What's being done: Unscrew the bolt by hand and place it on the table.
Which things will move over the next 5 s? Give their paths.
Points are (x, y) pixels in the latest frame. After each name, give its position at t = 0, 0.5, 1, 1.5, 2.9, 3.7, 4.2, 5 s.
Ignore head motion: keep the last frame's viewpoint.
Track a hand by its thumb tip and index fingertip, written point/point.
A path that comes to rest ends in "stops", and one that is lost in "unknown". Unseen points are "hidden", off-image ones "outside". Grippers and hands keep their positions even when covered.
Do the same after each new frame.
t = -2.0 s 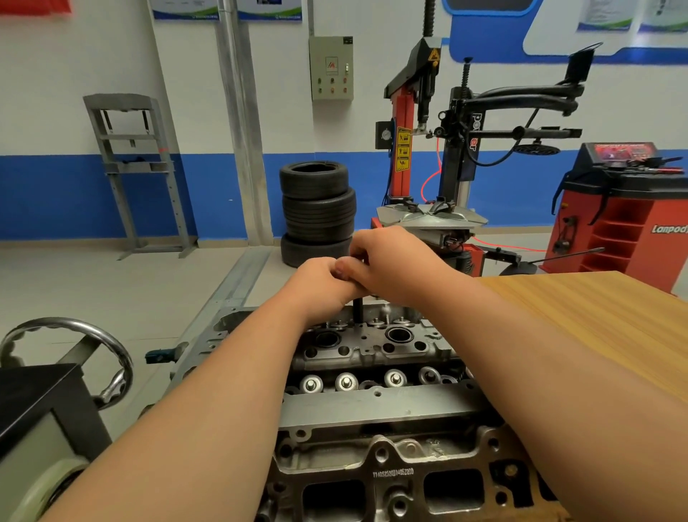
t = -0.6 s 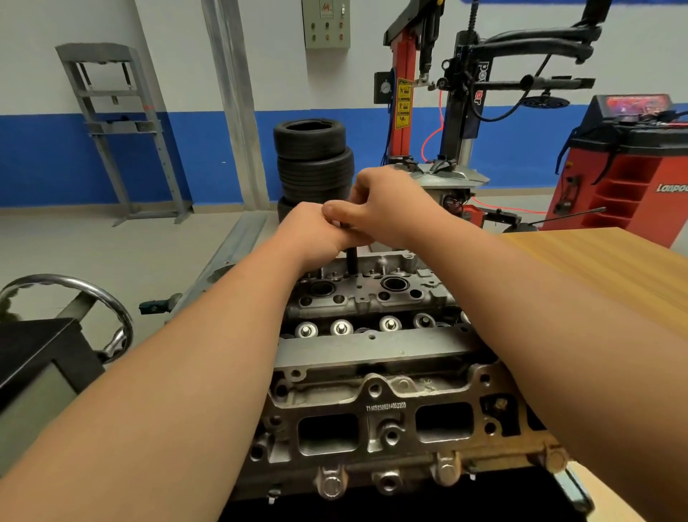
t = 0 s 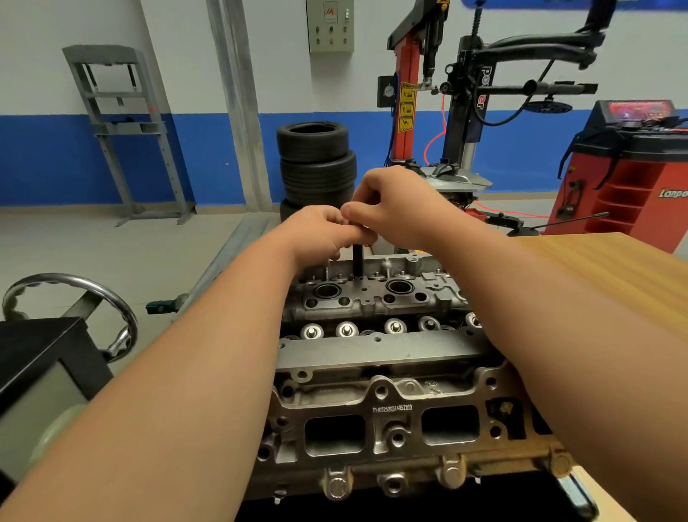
chrome socket with black bit: (357, 248) (358, 248) (358, 249) (355, 249) (358, 246) (357, 234) stops
left hand: (376, 240)/(366, 239) (378, 235)/(368, 239) (376, 242)/(372, 243) (379, 236)/(361, 243) (377, 224)/(358, 225) (377, 262)/(353, 265) stops
right hand: (341, 208)/(354, 213) (351, 203)/(346, 208) (354, 202)/(336, 200) (349, 204)/(335, 204) (339, 203)/(355, 213) (341, 217)/(359, 222) (340, 223)/(344, 207) (337, 216)/(348, 204)

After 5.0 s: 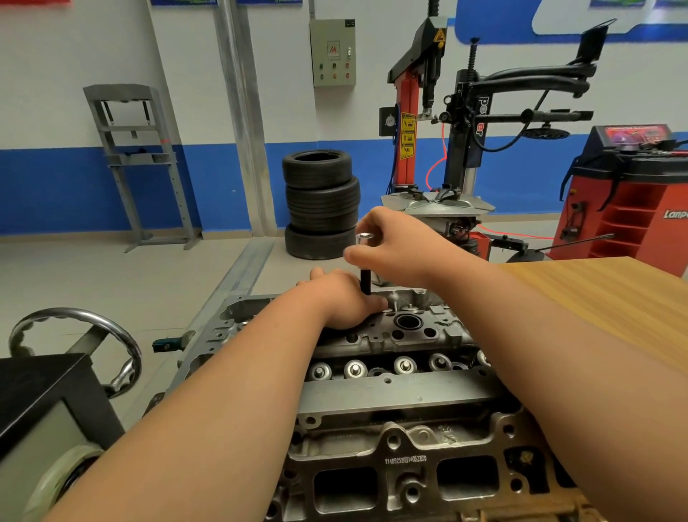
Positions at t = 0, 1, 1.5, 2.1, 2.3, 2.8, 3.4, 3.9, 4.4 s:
chrome socket with black bit: (365, 268) (363, 268) (365, 267) (364, 266) (365, 266) (362, 266) (387, 126) (440, 215) hidden
long dark head bolt: hidden hidden hidden hidden hidden hidden (364, 295) (450, 266) outside
left hand: (387, 295)/(360, 298) (386, 295)/(363, 298) (388, 292)/(365, 296) (390, 293)/(358, 310) (383, 298)/(360, 308) (385, 295)/(358, 304) (383, 261)/(357, 280) (444, 167)/(431, 214) (321, 297)/(302, 302)
right hand: (344, 252)/(355, 239) (344, 248)/(362, 244) (340, 240)/(363, 236) (348, 240)/(350, 238) (361, 246)/(340, 231) (352, 250)/(342, 242) (385, 65)/(381, 62) (445, 247)/(442, 251) outside

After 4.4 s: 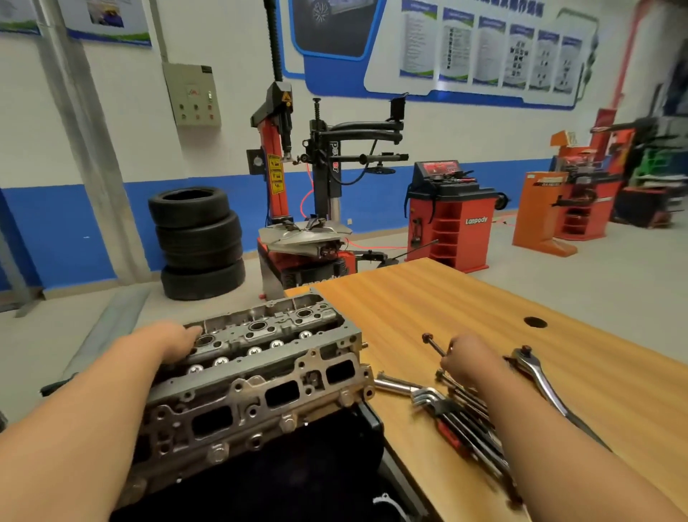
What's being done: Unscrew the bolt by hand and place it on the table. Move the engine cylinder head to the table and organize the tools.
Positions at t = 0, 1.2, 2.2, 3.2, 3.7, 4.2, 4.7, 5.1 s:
aluminium engine cylinder head: (249, 371) (249, 371) (249, 371) (249, 371) (240, 377) (239, 378) stops
bunch of long head bolts: (470, 403) hidden (498, 415) hidden hidden hidden hidden hidden
left hand: (195, 324)/(180, 332) (152, 332)/(160, 343) (441, 353)/(428, 347) (395, 320)/(392, 339) (108, 392)/(80, 411) (67, 351)/(83, 364) (51, 367)/(54, 365) (40, 359)/(53, 354)
right hand: (444, 360)/(448, 360) (208, 299)/(213, 317) (481, 385)/(486, 382) (376, 300)/(376, 303) (321, 317)/(332, 325) (331, 306)/(328, 315) (337, 322)/(338, 327) (334, 330)/(349, 352)

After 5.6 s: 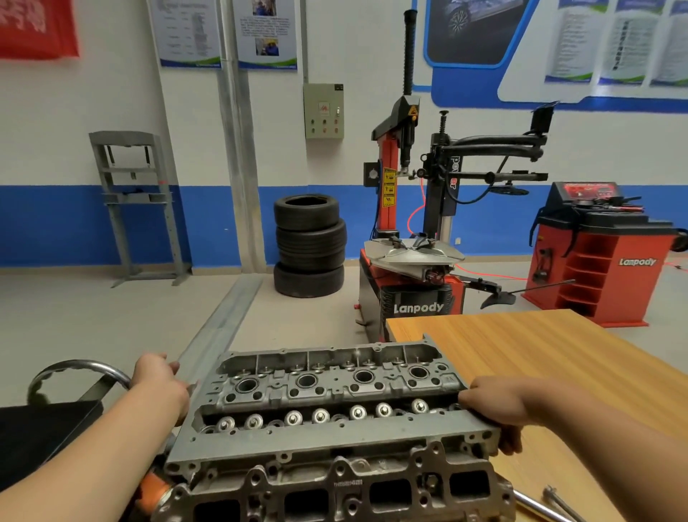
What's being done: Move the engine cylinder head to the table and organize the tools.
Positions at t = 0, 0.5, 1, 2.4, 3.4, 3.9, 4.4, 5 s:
aluminium engine cylinder head: (333, 436) (358, 419) (458, 343) (598, 389) (588, 401) stops
left hand: (170, 359)/(177, 360) (185, 334)/(196, 334) (314, 250)/(328, 251) (550, 387)/(523, 359) outside/(634, 507) (662, 492)/(632, 488) outside outside
right hand: (455, 399)/(473, 429) (476, 394)/(492, 427) (575, 336)/(588, 368) outside outside outside outside outside

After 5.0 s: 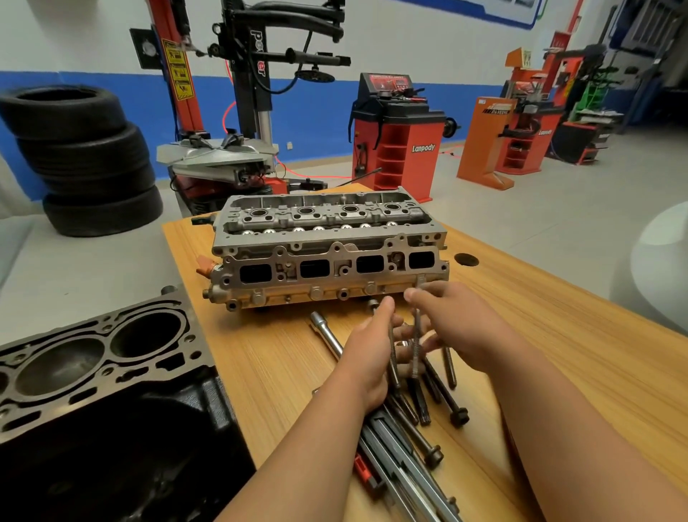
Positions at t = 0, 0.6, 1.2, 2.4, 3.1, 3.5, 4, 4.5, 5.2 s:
bunch of long head bolts: (400, 355) (382, 334) (371, 341) (382, 346) (314, 335) (310, 353) (322, 356) stops
left hand: (390, 294)/(410, 314) (394, 299)/(403, 313) (382, 303)/(384, 314) (391, 299)/(400, 315) (325, 308)/(320, 323) (315, 320)/(317, 329) (331, 325)/(339, 318) (327, 325)/(331, 320) (330, 324)/(340, 318)
right hand: (401, 291)/(398, 298) (410, 305)/(410, 319) (441, 348)/(444, 339) (404, 266)/(392, 290) (357, 378)/(377, 350) (346, 356)/(354, 343) (372, 332)/(377, 338) (412, 403)/(420, 405) (365, 306)/(365, 299)

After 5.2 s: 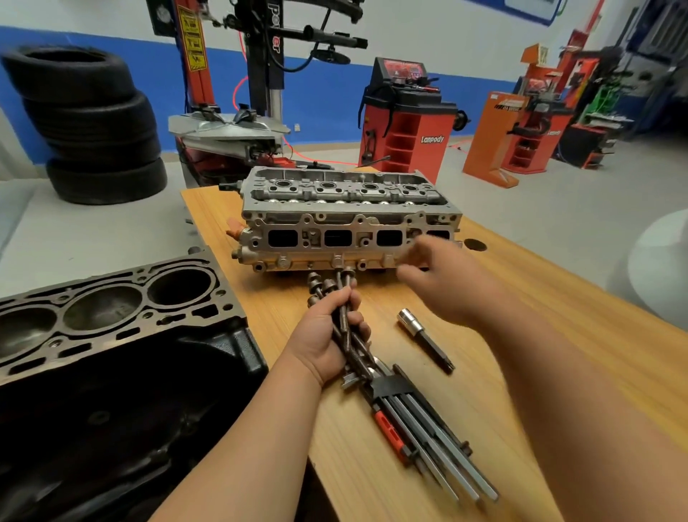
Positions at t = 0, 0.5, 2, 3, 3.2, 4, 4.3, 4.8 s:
chrome socket with black bit: (426, 340) (426, 340) (426, 340) (426, 340) (426, 340) (391, 349) (395, 351) (378, 349)
bunch of long head bolts: (344, 321) (334, 313) (451, 318) (463, 314) (460, 299) (426, 295) (420, 293) (406, 299)
chrome extension bar: (357, 321) (357, 321) (357, 321) (357, 321) (357, 321) (338, 304) (339, 305) (330, 314)
hex key set in holder: (406, 414) (406, 414) (406, 414) (406, 414) (406, 414) (386, 433) (383, 434) (378, 424)
left hand: (354, 286)/(361, 283) (343, 277)/(351, 274) (487, 330)/(480, 312) (488, 308)/(479, 302) (485, 280)/(479, 292) (396, 345)/(374, 305) (396, 343)/(377, 302) (352, 315)/(340, 297)
right hand: (389, 271)/(388, 266) (422, 417)/(421, 397) (459, 278)/(437, 261) (489, 286)/(475, 254) (455, 341)/(443, 297) (416, 312)/(450, 287) (403, 303)/(447, 277) (405, 298)/(418, 270)

